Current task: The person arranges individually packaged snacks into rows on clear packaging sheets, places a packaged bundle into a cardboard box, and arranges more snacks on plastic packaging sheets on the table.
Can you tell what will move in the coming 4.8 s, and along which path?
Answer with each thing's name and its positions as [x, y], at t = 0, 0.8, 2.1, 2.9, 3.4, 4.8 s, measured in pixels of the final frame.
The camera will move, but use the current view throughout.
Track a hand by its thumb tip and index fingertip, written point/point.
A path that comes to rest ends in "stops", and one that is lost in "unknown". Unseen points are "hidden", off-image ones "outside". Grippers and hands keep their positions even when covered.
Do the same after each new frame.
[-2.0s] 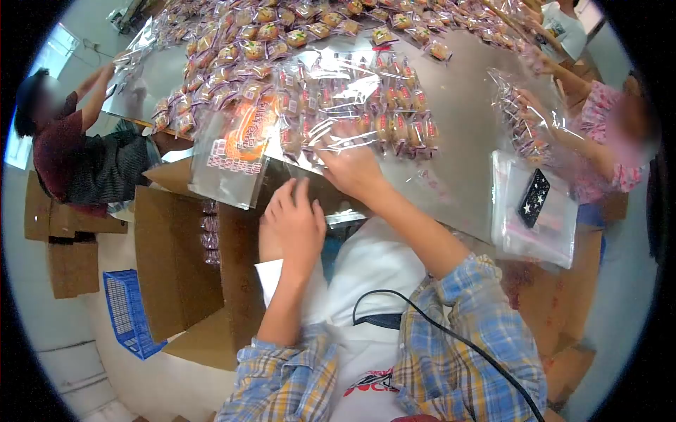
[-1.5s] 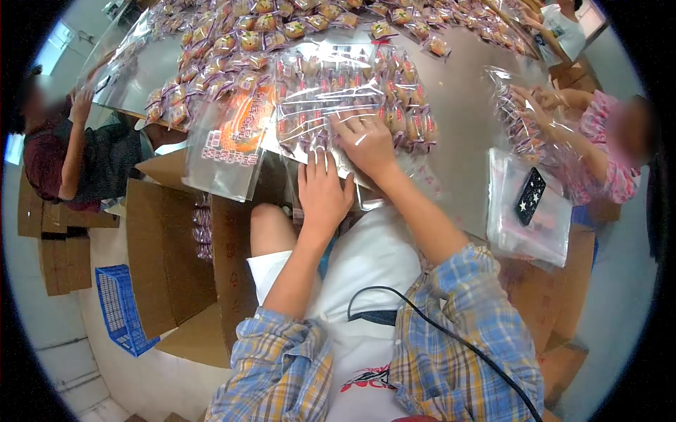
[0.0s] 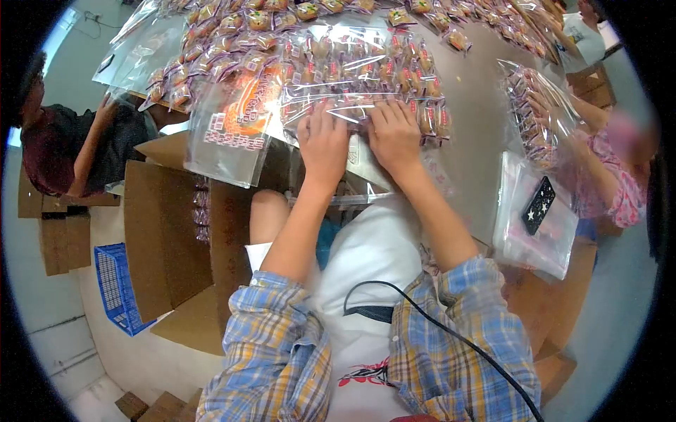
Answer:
left hand: [350, 127]/[341, 103] [376, 132]/[379, 108] [364, 131]/[371, 105] [359, 131]/[365, 107] [365, 126]/[364, 112] [432, 148]/[440, 120]
right hand: [370, 122]/[370, 106] [382, 126]/[385, 101] [378, 129]/[385, 107] [383, 134]/[380, 109] [376, 128]/[377, 107] [452, 148]/[451, 140]

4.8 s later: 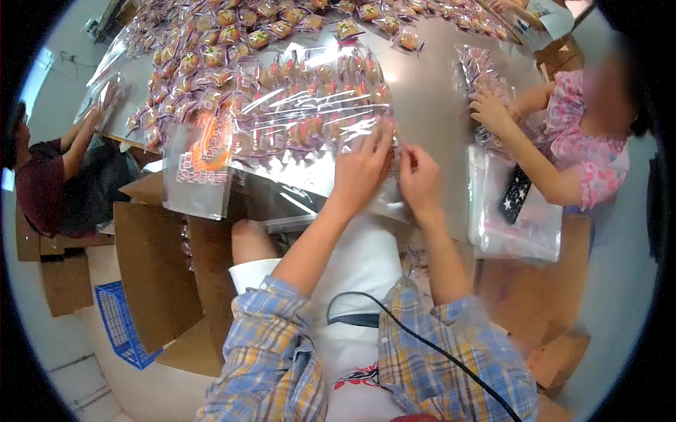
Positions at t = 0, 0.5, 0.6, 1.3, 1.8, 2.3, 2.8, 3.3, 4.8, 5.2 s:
clear printed bag of wrapped snacks: [314, 112] [326, 109] [327, 105] [333, 105] [329, 106] [326, 115] [324, 113] [324, 104] [331, 113] [329, 112]
left hand: [384, 156]/[387, 127] [392, 146]/[400, 121] [394, 144]/[402, 119] [349, 201]/[328, 170] [356, 202]/[328, 174] [364, 218]/[348, 197] [289, 209]/[298, 220] [262, 207]/[268, 219] [401, 181]/[392, 176] [354, 167]/[345, 160]
right hand: [406, 152]/[405, 145] [411, 172]/[409, 167] [411, 171]/[410, 166] [336, 169]/[341, 135] [334, 136]/[326, 119] [292, 174]/[286, 137] [268, 175]/[263, 149] [271, 158]/[262, 136] [385, 229]/[385, 197] [340, 231]/[347, 184]

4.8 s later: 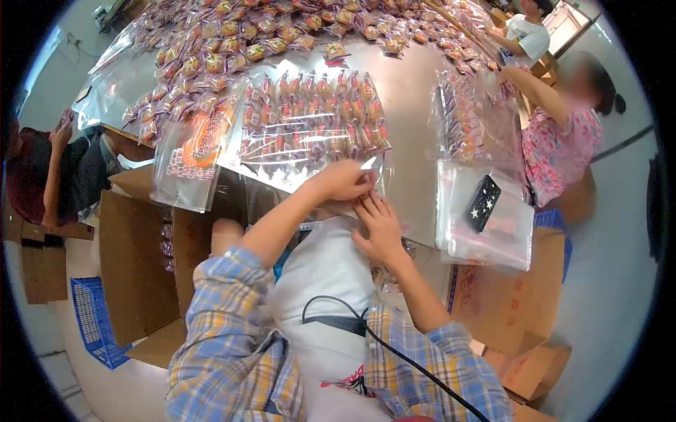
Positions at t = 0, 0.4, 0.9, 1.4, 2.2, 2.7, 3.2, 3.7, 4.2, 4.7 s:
clear printed bag of wrapped snacks: [314, 123] [312, 122] [311, 124] [307, 128] [309, 118] [314, 130] [311, 134] [315, 136] [308, 146] [306, 144]
left hand: [372, 186]/[365, 183] [330, 173]/[323, 167] [329, 176]/[326, 171] [303, 158]/[306, 139] [324, 172]/[326, 164] [326, 168]/[319, 157] [329, 176]/[321, 158] [326, 181]/[322, 161] [301, 210]/[302, 184] [252, 217]/[266, 201]
right hand: [356, 231]/[357, 200] [314, 229]/[324, 187] [334, 213]/[334, 183] [325, 153]/[318, 134] [329, 211]/[332, 187] [341, 214]/[346, 210] [341, 218]/[345, 214] [355, 248]/[353, 244] [410, 336]/[414, 337] [375, 259]/[374, 246]

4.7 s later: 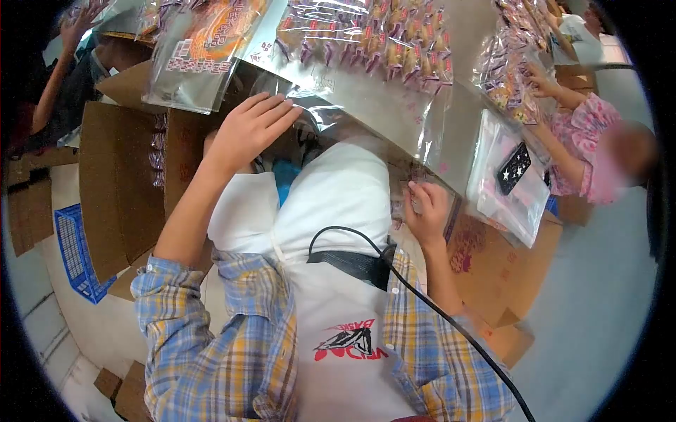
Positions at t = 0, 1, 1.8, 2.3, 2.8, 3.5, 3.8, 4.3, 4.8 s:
clear printed bag of wrapped snacks: [364, 47] [363, 65] [363, 66] [362, 58] [358, 55] [353, 57] [355, 57] [357, 67] [354, 58]
left hand: [275, 122]/[298, 105] [253, 175]/[266, 165] [271, 196]/[276, 190] [247, 183]/[251, 178] [256, 186]/[258, 186] [250, 176]/[247, 170] [246, 168]/[247, 163] [219, 125]/[215, 125] [247, 47]/[247, 55]
right hand: [406, 196]/[411, 181] [446, 200]/[446, 188] [296, 135]/[280, 118] [301, 134]/[296, 124] [334, 124]/[336, 122] [437, 160]/[419, 135] [438, 173]/[413, 155] [461, 143]/[465, 142] [448, 81]/[441, 91]

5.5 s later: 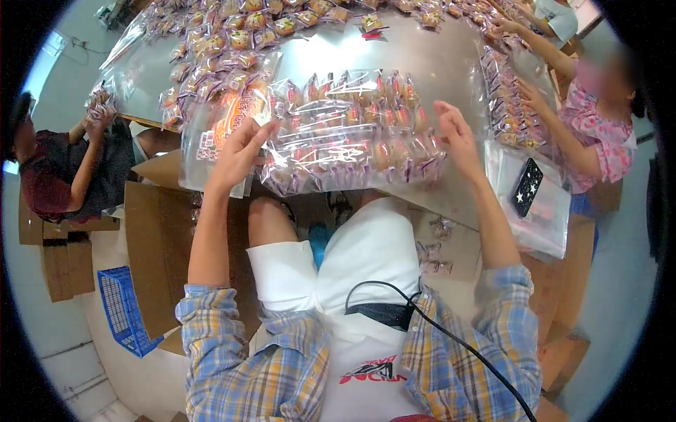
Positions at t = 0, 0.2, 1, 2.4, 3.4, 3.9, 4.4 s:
clear printed bag of wrapped snacks: [349, 132] [349, 132] [347, 121] [353, 163] [357, 169] stops
left hand: [266, 129]/[259, 141] [266, 122]/[261, 137] [260, 112]/[259, 125] [275, 174]/[283, 176] [284, 190]/[290, 187] [289, 193]/[286, 193] [286, 185]/[287, 199]
right hand: [440, 119]/[436, 122] [434, 115]/[432, 123] [434, 119]/[432, 129] [433, 158]/[430, 164] [439, 167]/[437, 166] [444, 169]/[444, 163] [431, 165]/[441, 183]

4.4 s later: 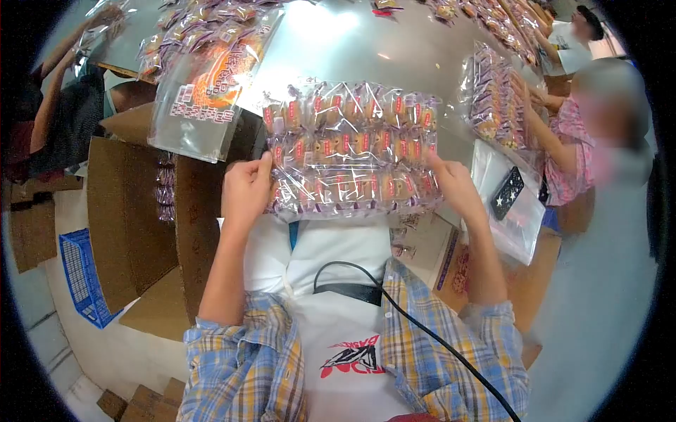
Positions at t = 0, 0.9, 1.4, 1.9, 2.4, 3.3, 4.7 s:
clear printed bag of wrapped snacks: [352, 150] [351, 145] [352, 147] [361, 173] [361, 212] [328, 247] [116, 243]
left hand: [270, 154]/[267, 169] [351, 166]/[263, 136] [320, 155]/[265, 129] [248, 195]/[261, 166] [218, 201]/[255, 168] [272, 269]/[232, 224] [106, 270]/[115, 249]
right hand: [428, 157]/[430, 175] [387, 155]/[440, 133] [421, 150]/[435, 144] [481, 175]/[453, 159] [499, 192]/[487, 168] [427, 229]/[418, 195] [128, 208]/[133, 204]

